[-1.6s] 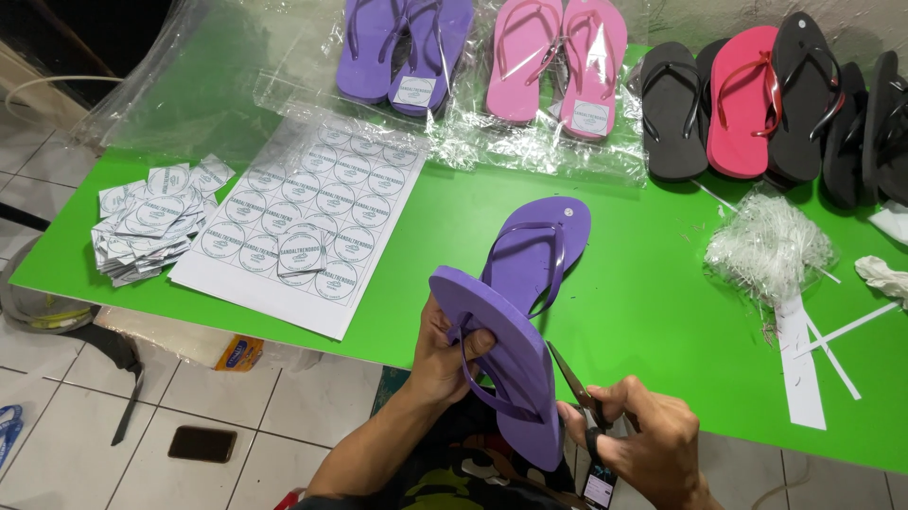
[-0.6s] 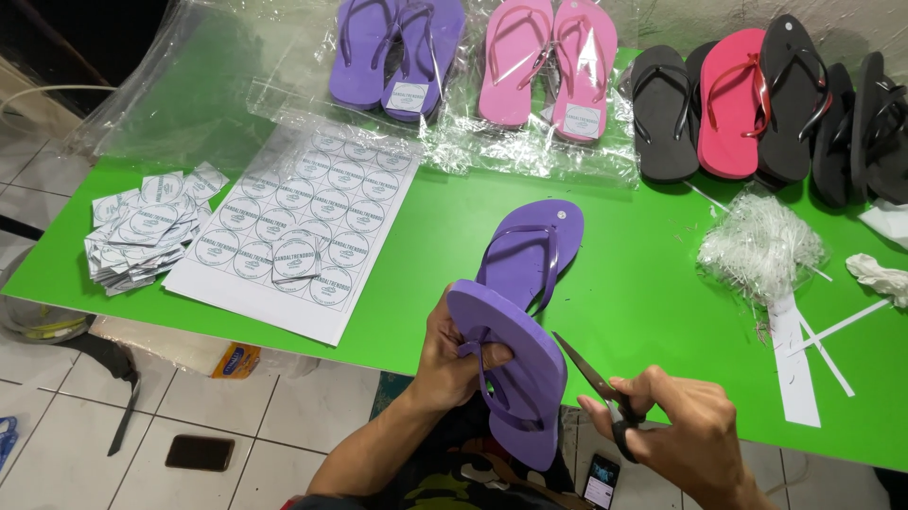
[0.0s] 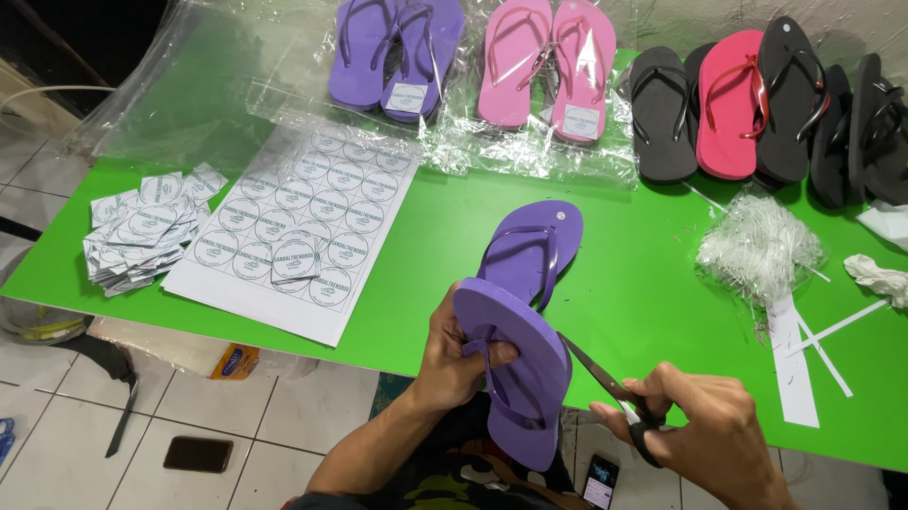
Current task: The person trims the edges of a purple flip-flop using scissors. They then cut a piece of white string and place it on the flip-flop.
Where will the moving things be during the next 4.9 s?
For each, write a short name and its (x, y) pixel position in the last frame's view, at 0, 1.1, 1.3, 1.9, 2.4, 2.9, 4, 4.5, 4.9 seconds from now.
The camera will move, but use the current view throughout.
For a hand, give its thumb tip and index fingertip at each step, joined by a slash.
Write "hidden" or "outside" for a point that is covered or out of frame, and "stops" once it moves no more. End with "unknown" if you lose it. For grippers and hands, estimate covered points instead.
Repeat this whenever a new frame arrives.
purple flip-flop: (518, 367) (530, 377) (528, 395) (527, 400) (530, 400) (531, 400) (543, 403) stops
black-handled scissors: (623, 397) (629, 390) (629, 410) (628, 420) (636, 420) (635, 416) (655, 419) (663, 420) (665, 424)
left hand: (515, 348)/(495, 306) (526, 366)/(509, 329) (529, 387)/(518, 351) (527, 401)/(526, 370) (534, 400)/(530, 370) (531, 401)/(533, 373) (535, 406)/(555, 379) (535, 414)/(559, 382) (525, 415)/(560, 385)
right hand: (600, 420)/(644, 409) (612, 450)/(659, 405) (615, 472)/(665, 427) (616, 473)/(655, 425) (625, 484)/(664, 428) (620, 461)/(670, 428) (652, 491)/(682, 424) (660, 478)/(692, 426) (667, 505)/(688, 431)

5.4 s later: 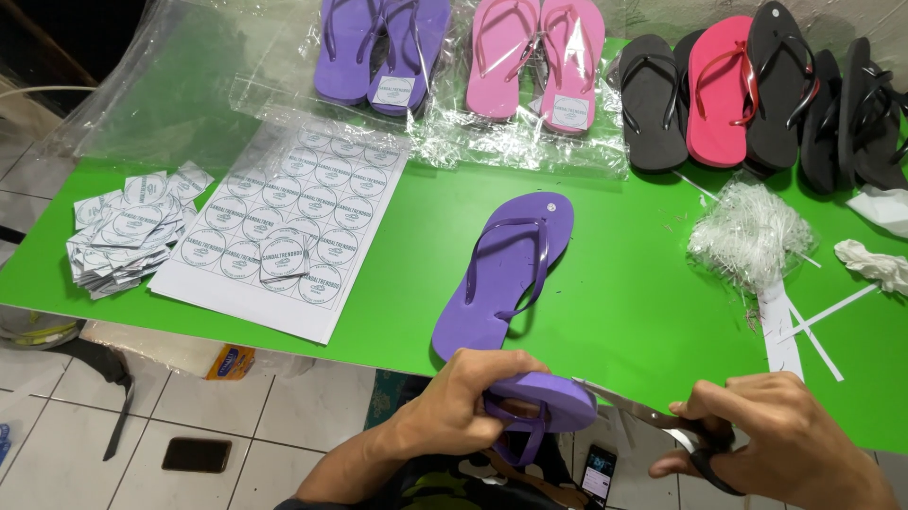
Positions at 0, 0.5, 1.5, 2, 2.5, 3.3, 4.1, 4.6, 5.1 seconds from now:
purple flip-flop: (529, 402) (515, 406) (464, 401) (455, 387) (451, 403) (507, 273) (517, 257) (511, 250) (477, 255)
black-handled scissors: (657, 418) (662, 423) (654, 421) (647, 421) (660, 409) (685, 332) (589, 342) (594, 353) (547, 365)
left hand: (502, 414)/(550, 384) (508, 414)/(548, 389) (500, 412)/(530, 387) (476, 405)/(528, 382) (485, 430)/(531, 393) (496, 476)/(511, 466) (496, 309)/(520, 279) (500, 310)/(493, 257) (479, 305)/(507, 263)
right hand: (658, 479)/(689, 426) (678, 499)/(691, 431) (661, 474)/(681, 420) (652, 490)/(673, 418) (656, 471)/(673, 410) (624, 336)/(632, 334) (541, 388)/(553, 357) (537, 367)/(557, 350) (500, 401)/(517, 374)

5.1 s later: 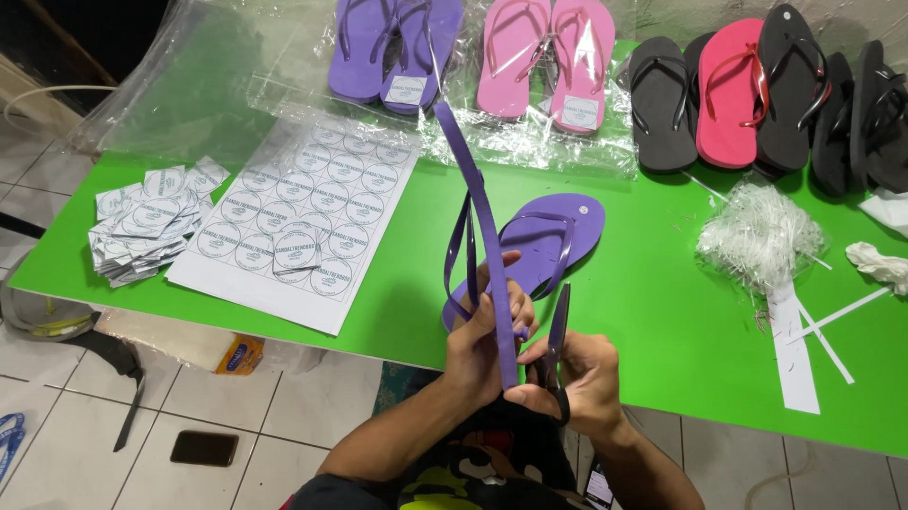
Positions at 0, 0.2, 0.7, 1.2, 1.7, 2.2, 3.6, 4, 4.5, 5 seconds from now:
purple flip-flop: (487, 248) (491, 248) (449, 236) (435, 241) (422, 240) (425, 238) (426, 238) (435, 241) stops
black-handled scissors: (555, 357) (567, 340) (573, 392) (565, 365) (575, 368) (574, 367) (584, 372) stops
left hand: (489, 296)/(517, 256) (501, 300)/(519, 259) (471, 274)/(489, 256) (465, 274)/(487, 268) (465, 279)/(486, 276) (472, 279)/(488, 274) (484, 290)/(484, 268) (495, 295)/(489, 267) stops
right hand: (508, 391)/(525, 366) (525, 366)/(535, 349) (531, 419)/(562, 365) (530, 384)/(582, 360) (544, 380)/(586, 365) (544, 386)/(592, 364) (553, 395)/(601, 371) (552, 384)/(602, 380) (550, 396)/(599, 374) (547, 409)/(597, 369)

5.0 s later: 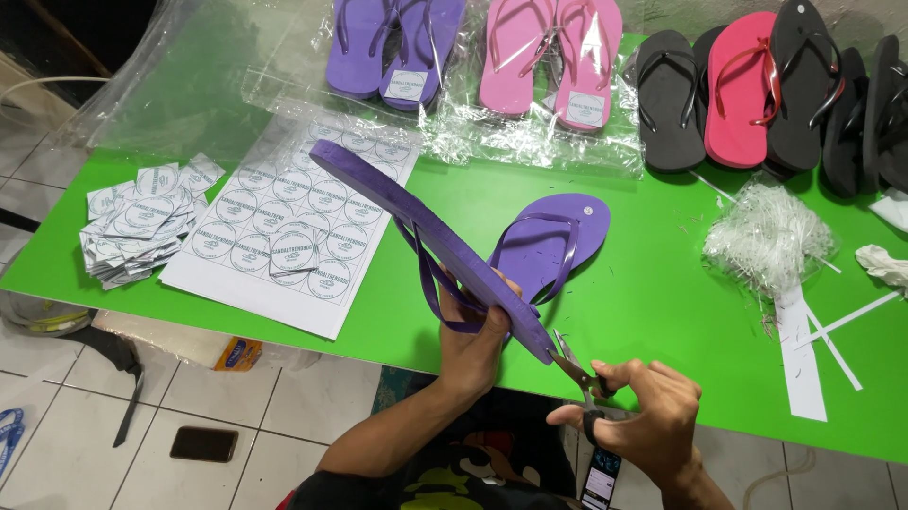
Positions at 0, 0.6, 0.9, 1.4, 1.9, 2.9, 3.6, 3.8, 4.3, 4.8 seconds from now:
purple flip-flop: (438, 248) (445, 253) (447, 255) (450, 260) (455, 262) (463, 268) (467, 272) (471, 272) (475, 275) (483, 268)
black-handled scissors: (585, 381) (590, 379) (588, 380) (595, 384) (595, 382) (601, 382) (596, 385) (596, 384) (598, 385) (603, 382)
left hand: (501, 307)/(490, 272) (510, 319)/(478, 261) (513, 321)/(507, 288) (517, 326)/(506, 288) (522, 335)/(500, 287) (527, 339)/(472, 259) (531, 340)/(483, 265) (534, 342)/(487, 264) (534, 346)/(482, 262) (541, 361)/(521, 282)
right hand: (549, 417)/(600, 376) (558, 398)/(607, 385) (552, 414)/(605, 380) (563, 410)/(609, 379) (567, 402)/(612, 391) (565, 413)/(612, 378) (560, 421)/(611, 385) (562, 419)/(615, 391) (560, 424)/(619, 389) (571, 407)/(620, 385)

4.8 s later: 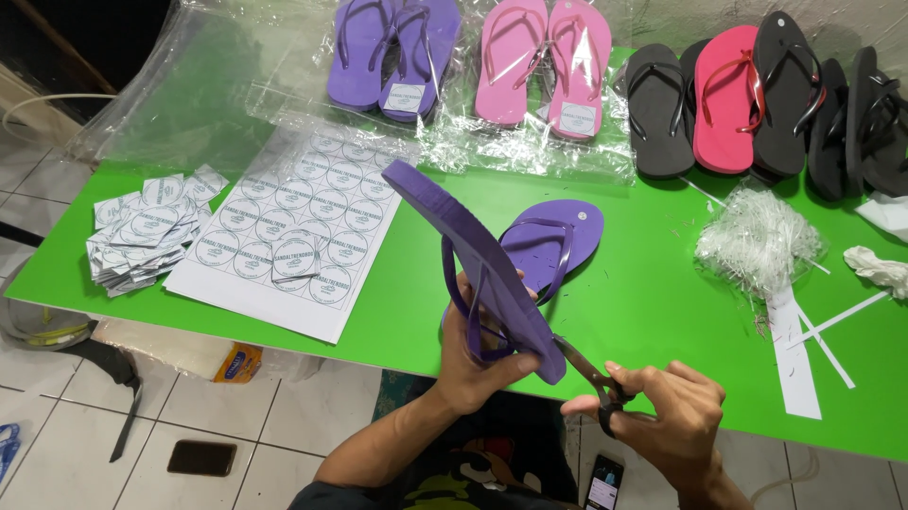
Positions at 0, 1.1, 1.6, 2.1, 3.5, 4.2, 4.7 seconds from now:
purple flip-flop: (480, 269) (464, 292) (463, 291) (466, 295) (478, 301) (494, 302) (491, 300)
left hand: (537, 358)/(516, 282) (520, 337)/(496, 292) (518, 335)/(495, 294) (519, 339)/(497, 296) (530, 350)/(512, 303) (541, 349)/(496, 262) (537, 349)/(496, 262)

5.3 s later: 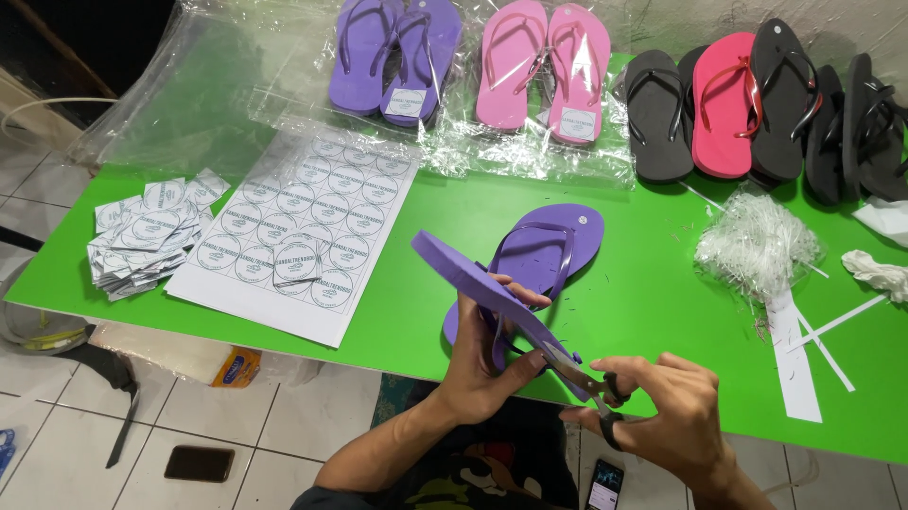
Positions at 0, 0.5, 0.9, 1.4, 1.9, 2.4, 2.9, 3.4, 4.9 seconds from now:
purple flip-flop: (504, 307) (524, 320) (542, 350) (537, 351) (532, 355) (500, 358) (455, 321) (489, 229) (778, 126)
black-handled scissors: (593, 387) (603, 410) (639, 350) (645, 332) (627, 349) (616, 356) (682, 337) (686, 329) (681, 321)
purple flip-flop with round sticker: (528, 271) (528, 271) (528, 271) (528, 271) (528, 271) (528, 271) (528, 271) (528, 271) (541, 225)
left hand: (541, 350)/(513, 283) (506, 314)/(514, 272) (532, 322)/(543, 272) (525, 321)/(540, 278) (525, 321)/(541, 286) (516, 314)/(551, 310) (454, 279)/(482, 262) (474, 220)/(473, 206) (519, 226)/(504, 217)
right hand: (563, 421)/(599, 369) (582, 427)/(601, 415) (586, 381)/(594, 351) (590, 346)/(606, 327) (579, 362)/(597, 339) (577, 394)/(596, 329) (683, 375)/(705, 338) (705, 375)/(725, 363) (820, 198)/(827, 203)

